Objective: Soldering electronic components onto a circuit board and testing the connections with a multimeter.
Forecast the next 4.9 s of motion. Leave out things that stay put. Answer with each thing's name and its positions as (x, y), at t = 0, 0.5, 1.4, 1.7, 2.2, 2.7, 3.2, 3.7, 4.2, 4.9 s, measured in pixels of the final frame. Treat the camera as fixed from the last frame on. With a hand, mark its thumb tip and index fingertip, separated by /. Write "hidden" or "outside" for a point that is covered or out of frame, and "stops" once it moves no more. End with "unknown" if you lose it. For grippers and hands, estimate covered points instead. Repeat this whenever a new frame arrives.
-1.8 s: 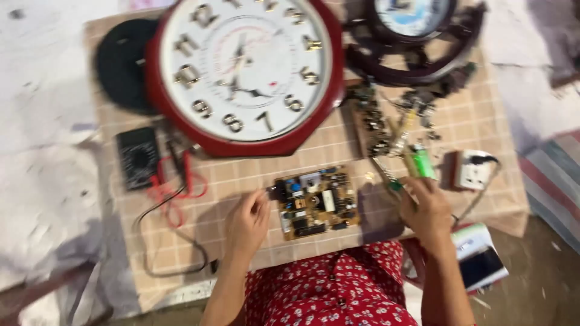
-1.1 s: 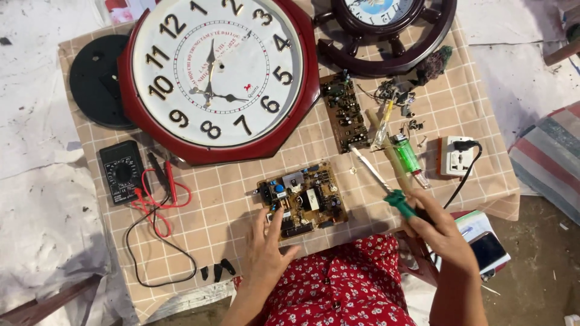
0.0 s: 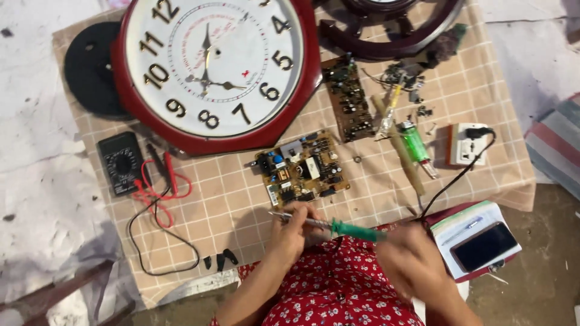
green-handled soldering iron: (341, 227) (385, 201) (397, 163) (391, 164) (394, 172) (391, 170) (398, 175) (399, 176) (395, 169) (412, 170)
left hand: (304, 209)/(311, 213) (305, 222)/(290, 189) (284, 208)/(265, 189) stops
right hand: (377, 250)/(395, 280) (414, 205)/(405, 202) (419, 160)/(413, 163) (406, 162)/(403, 165) (397, 166)/(393, 171) (395, 161)/(391, 166) (403, 165)/(399, 172) (404, 166)/(400, 174) (400, 170)/(407, 153) (427, 164)/(421, 163)

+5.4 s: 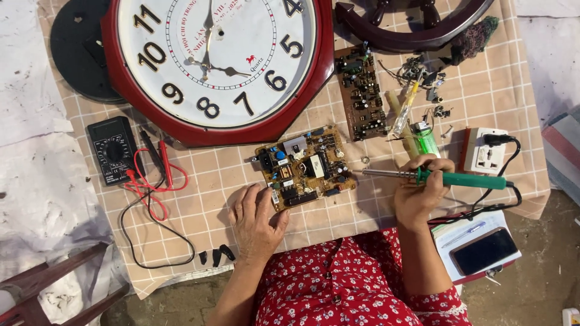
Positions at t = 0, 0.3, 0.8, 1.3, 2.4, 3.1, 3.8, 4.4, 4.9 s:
green-handled soldering iron: (425, 176) (418, 171) (422, 171) (413, 169) (406, 178) (386, 176) (385, 176) (395, 198) (397, 199)
left hand: (288, 209)/(270, 190) (289, 209)/(271, 190) (289, 207)/(271, 188) (289, 207)/(271, 187) (290, 207)/(272, 187) (289, 206)/(271, 188) (289, 206)/(271, 186) (288, 206)/(271, 187) (253, 169)/(255, 145)
right hand: (443, 170)/(436, 170) (435, 165)/(428, 164) (437, 165)/(431, 164) (426, 164)/(423, 163) (412, 176)/(414, 177) (387, 175)/(388, 178) (384, 177)/(386, 180) (397, 199)/(397, 201) (404, 195)/(403, 198)

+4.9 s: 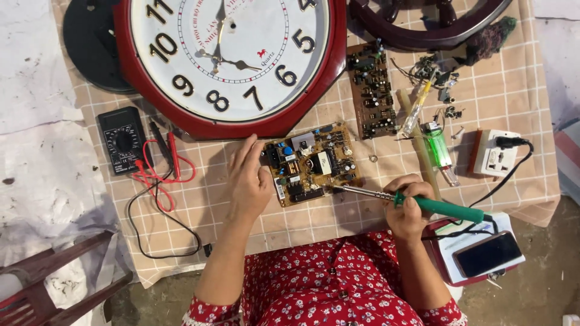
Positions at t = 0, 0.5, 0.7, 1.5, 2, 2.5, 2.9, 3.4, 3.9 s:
green-handled soldering iron: (405, 200) (384, 188) (385, 182) (401, 186) (415, 188) (393, 182) (378, 182) stops
yellow-brown circuit board: (311, 164) (309, 169) (311, 177) (309, 182) (307, 184) (307, 176) stops
left hand: (261, 164)/(264, 141) (264, 179)/(264, 156) (262, 184)/(254, 159) (279, 191)/(277, 182) (285, 203)/(283, 191) (277, 194)/(262, 173) (290, 208)/(278, 186) stops
right hand: (412, 196)/(411, 199) (389, 181)/(386, 179) (393, 177)/(389, 175) (409, 182)/(407, 181) (427, 187)/(423, 184) (401, 181)/(400, 178) (381, 182)/(381, 179) (378, 184)/(380, 185) (379, 184)/(381, 186)

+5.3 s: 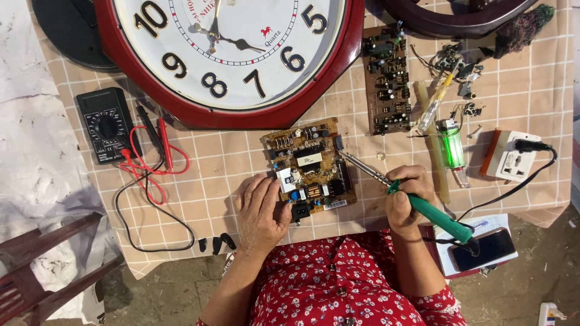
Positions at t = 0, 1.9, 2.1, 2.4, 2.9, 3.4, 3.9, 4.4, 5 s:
green-handled soldering iron: (399, 190) (394, 149) stops
pink digital timer: hidden hidden hidden hidden (147, 234) (357, 210) (514, 161) (542, 75) (541, 72)
right hand: (397, 192)/(398, 194) (419, 201)/(396, 171) (423, 203)/(404, 177) (428, 211)/(412, 188) (370, 236)/(340, 222) (384, 212)/(370, 185) (555, 166)/(546, 145) (570, 88)/(568, 73) outside/(578, 57)

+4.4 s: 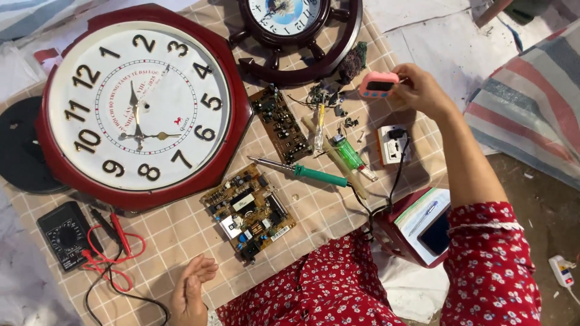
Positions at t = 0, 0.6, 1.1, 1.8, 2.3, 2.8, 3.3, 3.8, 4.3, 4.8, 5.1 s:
green-handled soldering iron: (303, 171) (303, 171) (303, 171) (343, 175) (327, 190) (313, 195) (313, 198) (311, 198) (325, 208) (331, 216) (331, 214)
left hand: (194, 279)/(202, 258) (208, 270)/(209, 251) (221, 257)/(215, 244) (231, 257)/(220, 242) (240, 253)/(227, 236) (237, 250)/(222, 233) (235, 250)/(222, 233) (236, 250)/(222, 233) (235, 251)/(222, 234) (237, 251)/(223, 233) (251, 256)/(224, 232)
right hand: (397, 89)/(391, 80) (406, 87)/(391, 69) (316, 211)/(300, 195) (365, 179)/(347, 168) (332, 185)/(332, 184) (310, 198)/(314, 188) (308, 198)/(312, 194) (305, 198)/(308, 194) (320, 208)/(322, 204) (327, 214)/(329, 212) (328, 212)/(330, 211)

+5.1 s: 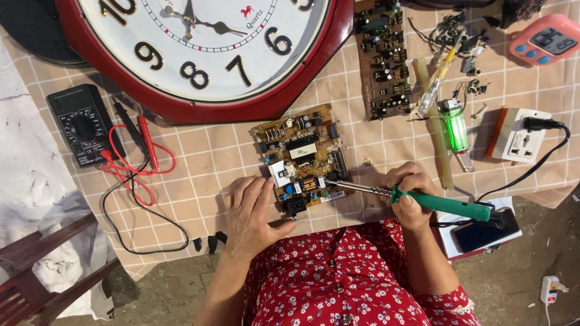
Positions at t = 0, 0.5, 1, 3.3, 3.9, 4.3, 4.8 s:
green-handled soldering iron: (401, 196) (400, 197) (413, 200) (420, 200) (425, 201) stops
right hand: (406, 196)/(404, 192) (403, 195)/(400, 193) (419, 199)/(415, 194) (428, 199)/(423, 194) stops

